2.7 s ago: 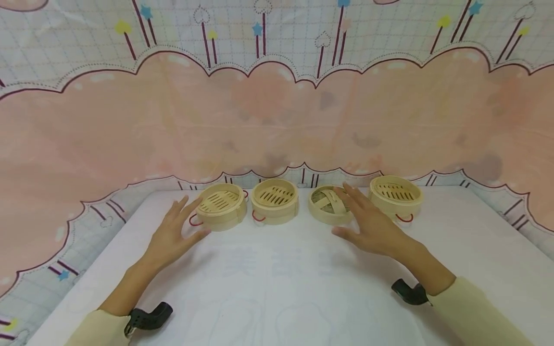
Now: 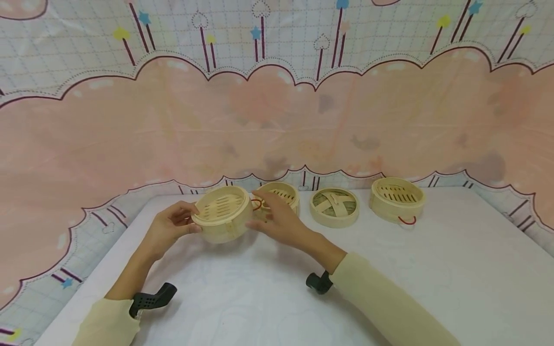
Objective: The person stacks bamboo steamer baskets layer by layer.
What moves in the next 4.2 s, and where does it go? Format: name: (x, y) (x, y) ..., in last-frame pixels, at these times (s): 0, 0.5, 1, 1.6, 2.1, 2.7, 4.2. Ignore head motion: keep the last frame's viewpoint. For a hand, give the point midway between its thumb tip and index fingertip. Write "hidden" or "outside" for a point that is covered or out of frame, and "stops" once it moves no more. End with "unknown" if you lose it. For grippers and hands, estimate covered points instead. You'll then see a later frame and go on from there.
bamboo steamer basket with red handles: (222, 214) (230, 221) (244, 224) (259, 241) (261, 256) (262, 262) (262, 263)
left hand: (195, 219) (201, 225) (213, 228) (227, 245) (229, 260) (230, 266) (230, 261)
right hand: (243, 207) (244, 213) (258, 219) (274, 238) (279, 255) (282, 260) (282, 244)

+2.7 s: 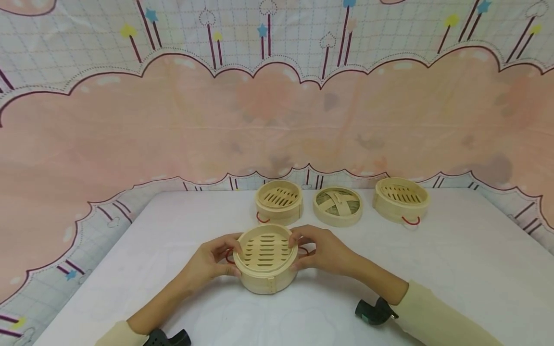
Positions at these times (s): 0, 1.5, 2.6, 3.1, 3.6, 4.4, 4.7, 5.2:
bamboo steamer basket with red handles: (279, 202) (279, 202) (279, 202) (276, 204) (273, 204) (273, 198) (271, 200) (265, 201)
right hand: (286, 257) (287, 242) (285, 204) (283, 207) (282, 209) (281, 208) stops

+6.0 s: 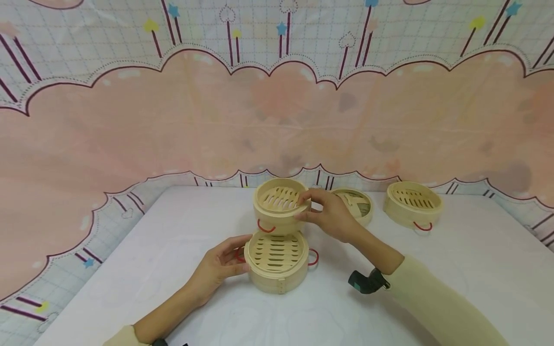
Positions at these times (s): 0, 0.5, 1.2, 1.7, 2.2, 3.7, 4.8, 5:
bamboo steamer basket with red handles: (281, 206) (282, 209) (282, 219) (281, 226) (278, 230) (276, 235) (274, 240) (275, 240)
right hand: (291, 211) (293, 213) (296, 223) (295, 230) (293, 234) (293, 241) (293, 224) (292, 210)

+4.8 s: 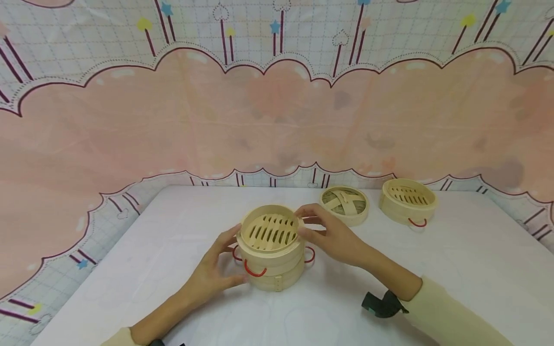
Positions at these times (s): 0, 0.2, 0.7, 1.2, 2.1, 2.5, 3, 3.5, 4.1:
left hand: (239, 251) (242, 251) (251, 250) (247, 248) (242, 245) (240, 244) (242, 245) (239, 245) (237, 240)
right hand: (290, 223) (288, 209) (280, 204) (281, 205) (288, 212) (292, 216) (295, 221) (298, 224) (300, 226)

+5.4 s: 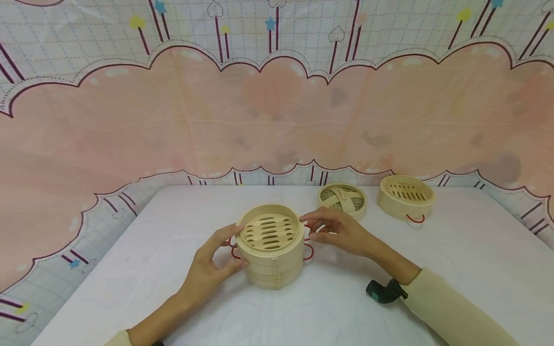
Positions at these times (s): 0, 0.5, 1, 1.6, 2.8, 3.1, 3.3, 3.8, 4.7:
right hand: (299, 229) (300, 229) (300, 228) (300, 228) (299, 225) (309, 219) (326, 205) (368, 186) (409, 190)

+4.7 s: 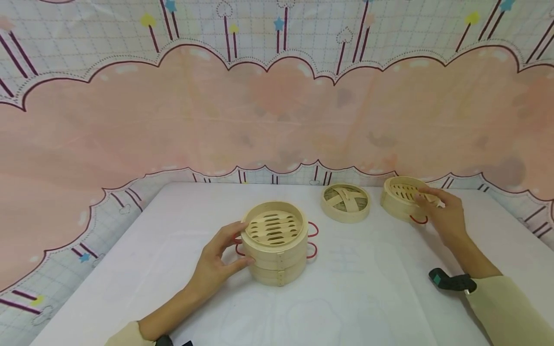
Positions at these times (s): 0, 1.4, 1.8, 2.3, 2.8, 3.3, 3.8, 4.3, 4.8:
bamboo steamer basket with red handles: (408, 198) (408, 199) (408, 198) (408, 199) (408, 199) (405, 193) (397, 185) (385, 184) (378, 174)
right hand: (413, 191) (412, 203) (413, 203) (413, 204) (414, 203) (412, 197) (405, 190) (395, 188) (386, 180)

